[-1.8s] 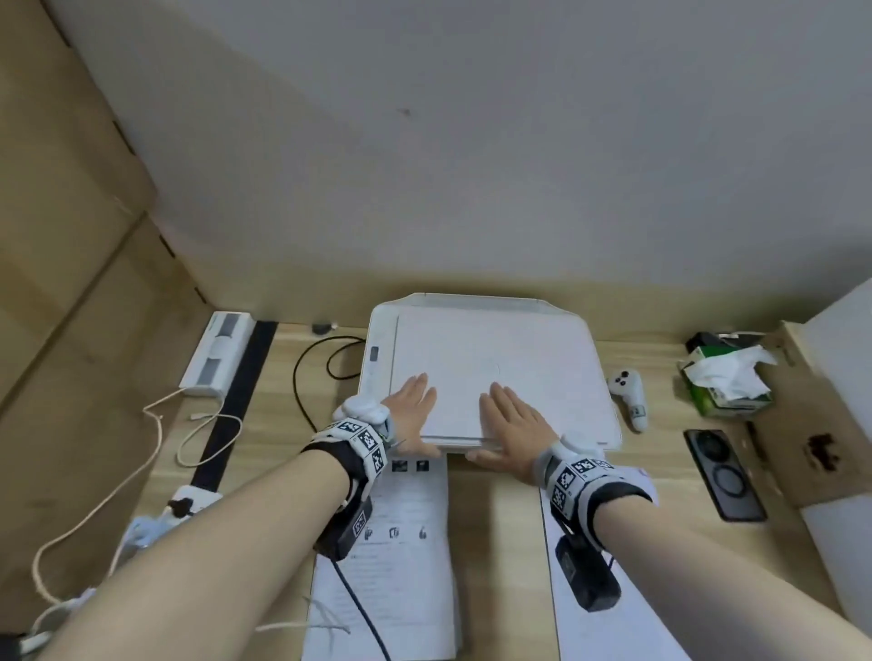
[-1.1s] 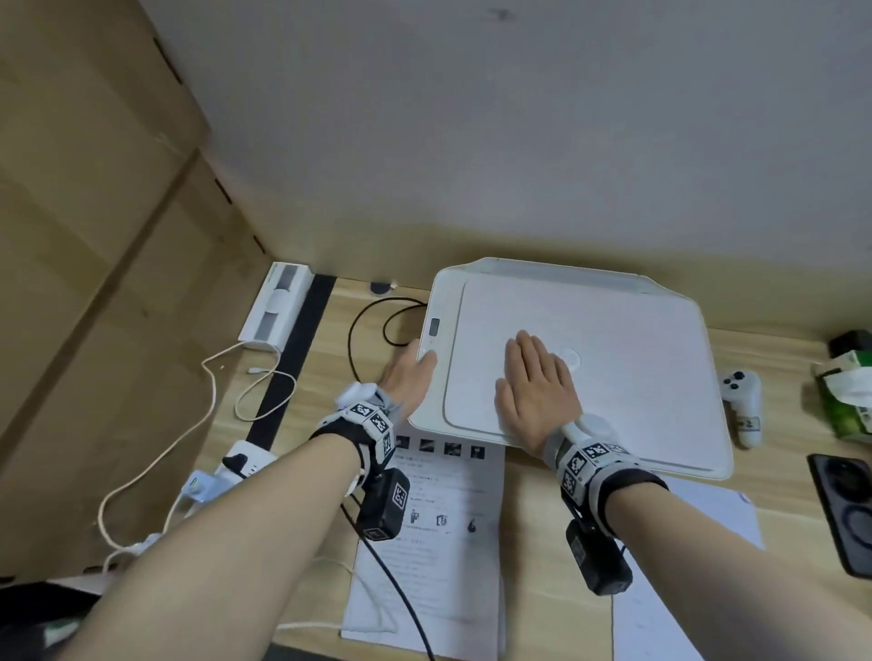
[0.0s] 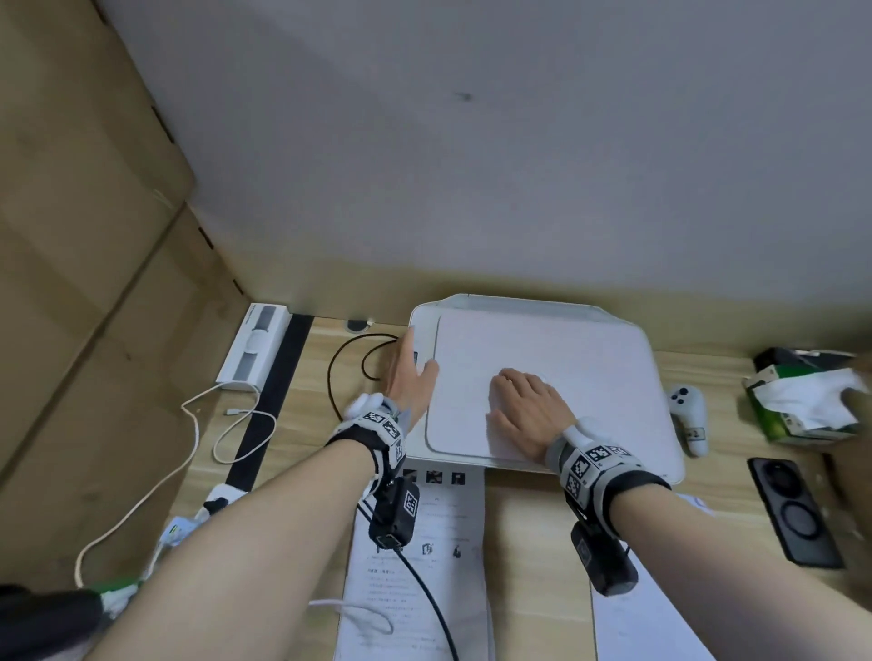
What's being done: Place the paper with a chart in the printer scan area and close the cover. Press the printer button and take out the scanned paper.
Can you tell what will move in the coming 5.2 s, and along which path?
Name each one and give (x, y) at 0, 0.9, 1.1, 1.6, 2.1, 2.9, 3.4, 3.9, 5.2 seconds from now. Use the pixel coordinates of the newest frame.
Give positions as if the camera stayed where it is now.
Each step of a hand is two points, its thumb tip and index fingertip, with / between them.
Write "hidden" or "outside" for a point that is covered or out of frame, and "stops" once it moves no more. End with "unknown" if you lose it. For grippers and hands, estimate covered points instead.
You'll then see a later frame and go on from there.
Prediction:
white printer scanner cover: (545, 387) (565, 316) (576, 272) (565, 252) (563, 244) stops
sheet with a blue-marked chart and text: hidden (553, 377) (553, 377) (553, 377) (561, 423) (552, 442) (533, 393) (535, 395) (530, 386)
left hand: (430, 359)/(417, 328) (522, 320)/(487, 316) (520, 228)/(482, 211) (494, 282)/(475, 240) (468, 482)/(487, 408) (472, 383)/(459, 392) (475, 347)/(462, 339) (494, 399)/(484, 364) (496, 380)/(488, 360)
right hand: (495, 408)/(499, 382) (654, 307)/(654, 321) (638, 261)/(643, 246) (575, 335)/(580, 302) (567, 483)/(576, 421) (654, 397)/(659, 408) (603, 353)/(617, 345) (587, 409)/(596, 388) (587, 394)/(594, 377)

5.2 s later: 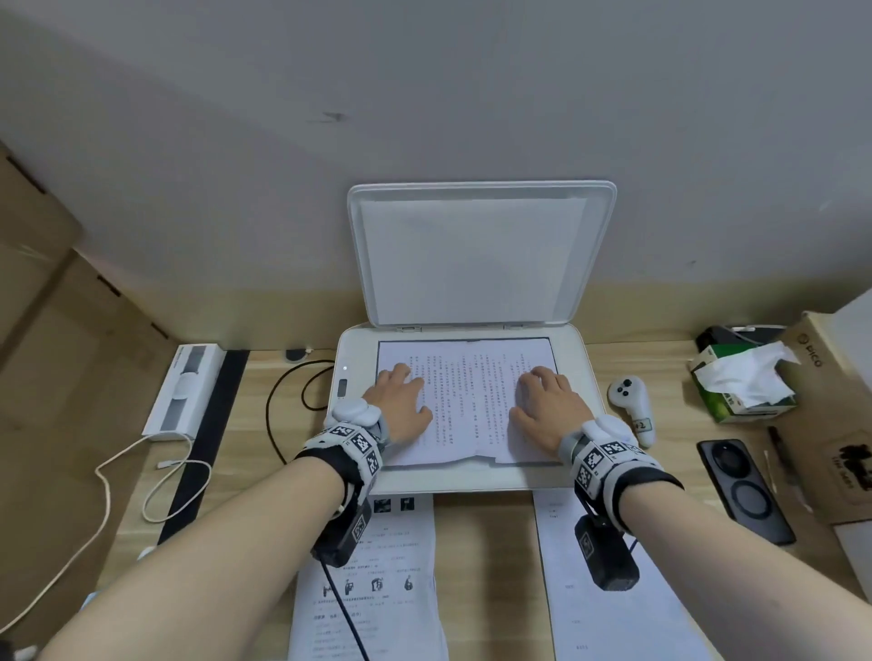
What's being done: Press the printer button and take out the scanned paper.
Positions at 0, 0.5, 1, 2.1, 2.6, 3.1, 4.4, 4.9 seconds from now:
white printer scanner cover: (478, 255) (473, 263) (473, 352) (478, 403) (478, 403) (478, 403) (492, 309) (477, 262)
left hand: (424, 403)/(418, 382) (392, 237)/(384, 198) (411, 388)/(396, 392) (341, 414)/(348, 413) (338, 414)/(348, 411) (389, 421)/(373, 380) (401, 291)/(385, 281) (418, 382)/(405, 340)
right hand: (517, 406)/(525, 387) (504, 226)/(510, 180) (470, 382)/(498, 382) (409, 423)/(408, 388) (411, 423)/(409, 389) (438, 445)/(437, 407) (547, 340)/(546, 275) (492, 405)/(490, 361)

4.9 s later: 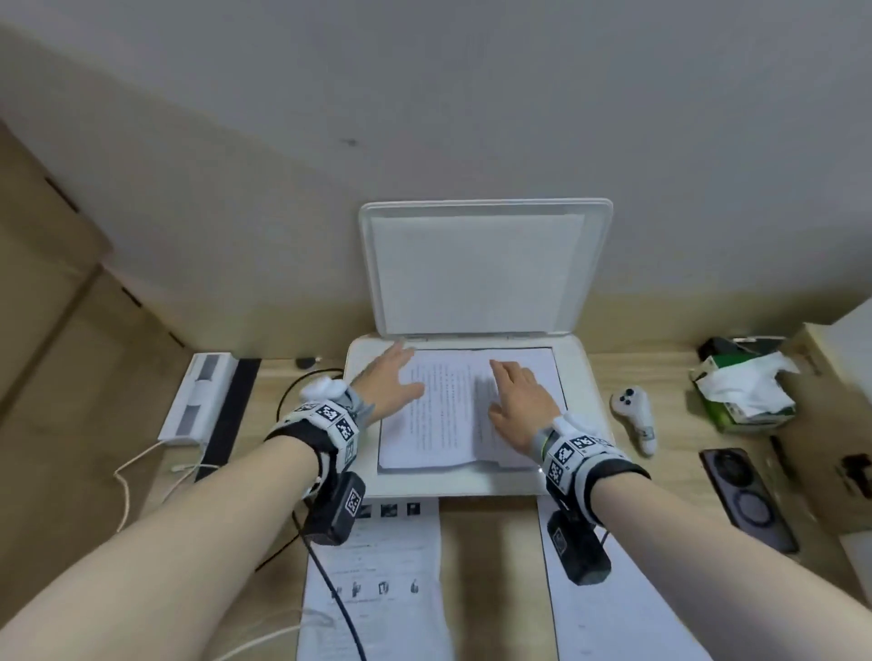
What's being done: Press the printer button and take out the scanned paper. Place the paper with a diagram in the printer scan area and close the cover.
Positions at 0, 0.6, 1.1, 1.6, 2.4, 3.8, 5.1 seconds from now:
sheet with a blue-marked chart and text: (466, 408) (501, 508) (618, 621) (639, 621) (614, 618) stops
sheet with two rows of pictures: (377, 590) (377, 590) (377, 590) (377, 590) (379, 606) (439, 553) (472, 414)
left hand: (426, 383)/(413, 344) (447, 516)/(440, 531) (524, 562)/(494, 590) (558, 639)/(565, 650) (346, 591)/(343, 566) (389, 492)/(390, 467) (420, 407)/(411, 375)
right hand: (497, 407)/(496, 364) (536, 512)/(524, 511) (662, 584)/(655, 572) (664, 600)/(661, 596) (442, 573)/(459, 583) (467, 506)/(471, 521) (481, 391)/(501, 360)

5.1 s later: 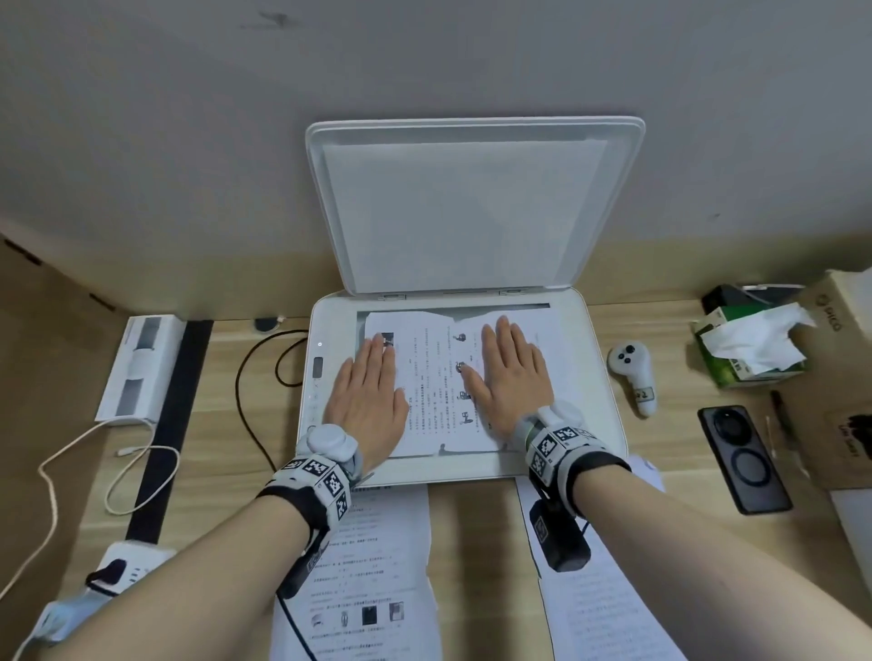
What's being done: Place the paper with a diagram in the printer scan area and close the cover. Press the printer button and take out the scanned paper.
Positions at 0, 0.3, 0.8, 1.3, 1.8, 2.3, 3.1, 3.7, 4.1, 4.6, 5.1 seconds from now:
white printer scanner cover: (469, 207) (469, 207) (469, 207) (469, 207) (470, 216) (452, 342) (465, 384) (465, 384) (465, 384) (465, 384) (466, 349)
left hand: (398, 386)/(386, 347) (394, 390)/(380, 347) (392, 391)/(380, 348) (394, 375)/(387, 354) (354, 190)/(328, 170) (354, 408)/(365, 360) (307, 435)/(321, 433) (315, 395)/(323, 406) (315, 394)/(322, 399) (382, 473)/(379, 423) (376, 413)/(362, 377)
right hand: (468, 365)/(491, 325) (464, 366)/(485, 328) (463, 366)/(481, 327) (460, 366)/(484, 326) (498, 241)/(531, 151) (437, 403)/(463, 390) (382, 429)/(395, 384) (385, 428)/(396, 381) (383, 431)/(395, 384) (471, 467)/(483, 428) (517, 397)/(528, 388)

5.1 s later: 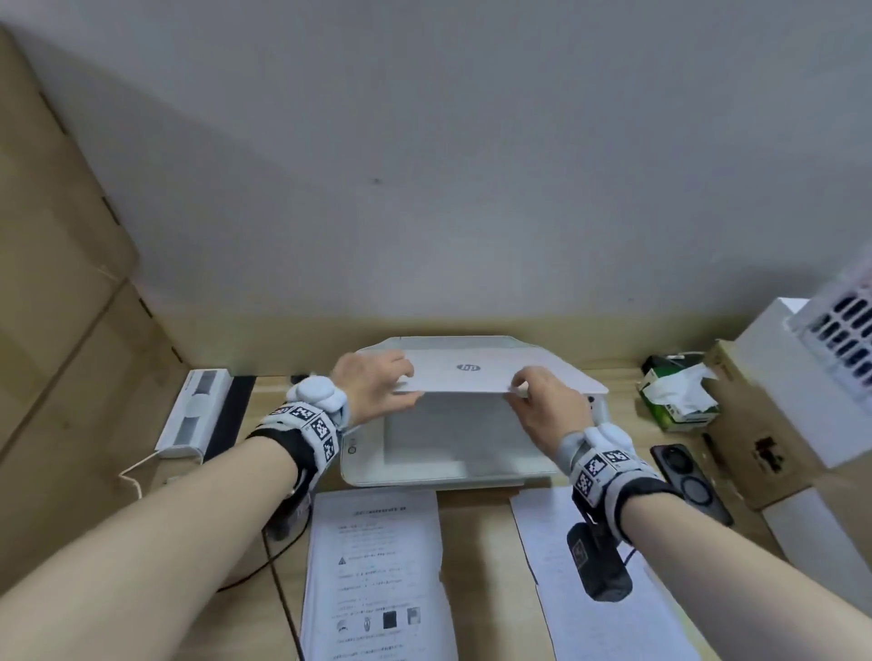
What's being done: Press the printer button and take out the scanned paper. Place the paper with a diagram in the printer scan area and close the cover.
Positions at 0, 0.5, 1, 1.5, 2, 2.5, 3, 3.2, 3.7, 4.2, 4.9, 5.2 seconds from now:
white printer scanner cover: (474, 368) (475, 302) (468, 299) stops
sheet with two rows of pictures: (458, 432) (458, 432) (451, 422) (447, 460) (479, 480) (591, 586) (603, 587) (612, 589) (599, 594) stops
sheet with warning triangle and one picture row: (376, 586) (376, 586) (376, 586) (376, 586) (376, 586) (376, 586) (376, 586) (376, 586) (390, 598) (383, 604) (452, 497) (463, 452)
left hand: (423, 392)/(406, 380) (404, 271)/(384, 255) (397, 336)/(380, 312) (404, 463)/(398, 495) (439, 497)/(428, 518) (565, 621)/(557, 642) (563, 615)/(560, 625) (563, 605)/(540, 597) (371, 607)/(361, 582) (323, 623)/(334, 590) (423, 486)/(433, 461) (435, 455)/(426, 424)
right hand: (511, 391)/(517, 387) (508, 299)/(510, 257) (473, 397)/(463, 374) (482, 462)/(481, 446) (538, 485)/(550, 494) (659, 608)/(676, 624) (655, 599)/(666, 601) (654, 593)/(658, 590) (455, 568)/(469, 573) (438, 567)/(452, 588) (468, 448)/(463, 439) (501, 452)/(511, 432)

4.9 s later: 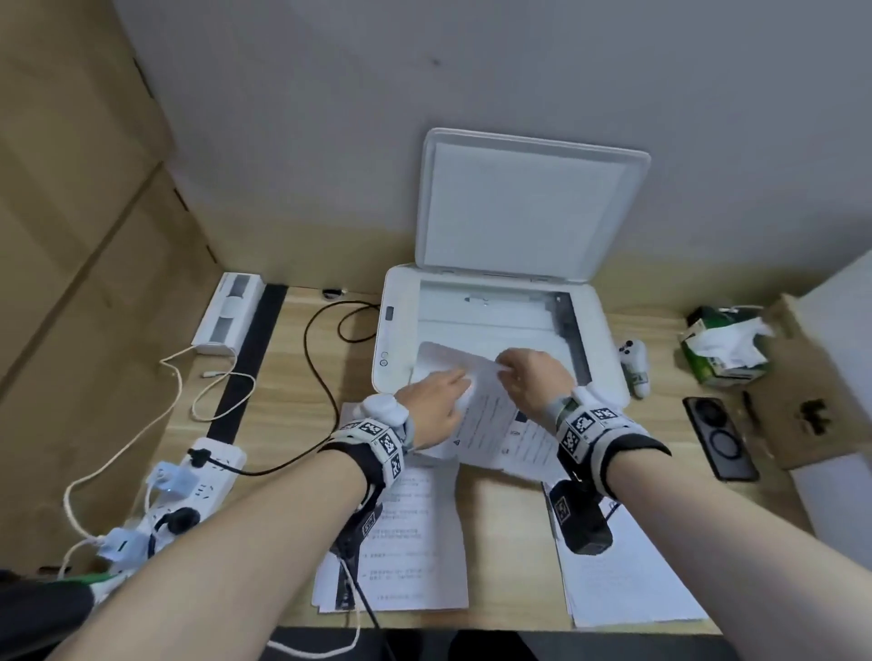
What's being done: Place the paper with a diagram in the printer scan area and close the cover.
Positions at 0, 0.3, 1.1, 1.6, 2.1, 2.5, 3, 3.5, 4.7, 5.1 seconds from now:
white printer scanner cover: (523, 207) (523, 207) (523, 207) (523, 207) (518, 209) (525, 227) (516, 321) (509, 331) stops
sheet with warning triangle and one picture row: (484, 416) (495, 378) (503, 331) (502, 331) (503, 332) (503, 332) hidden hidden hidden hidden
left hand: (454, 404)/(465, 382) (466, 377)/(459, 347) (472, 338)/(462, 309) (473, 338)/(460, 310) (453, 211)/(437, 193) (448, 195)/(440, 171) (439, 364)/(432, 312) (385, 342)/(382, 333) (409, 300)/(376, 274) (454, 395)/(443, 339)
right hand: (503, 372)/(498, 364) (534, 381)/(545, 364) (532, 336)/(544, 310) (532, 336)/(543, 309) (542, 269)/(549, 251) (544, 220)/(558, 161) (480, 372)/(487, 337) (456, 343)/(459, 321) (485, 358)/(481, 336) (543, 401)/(539, 376)

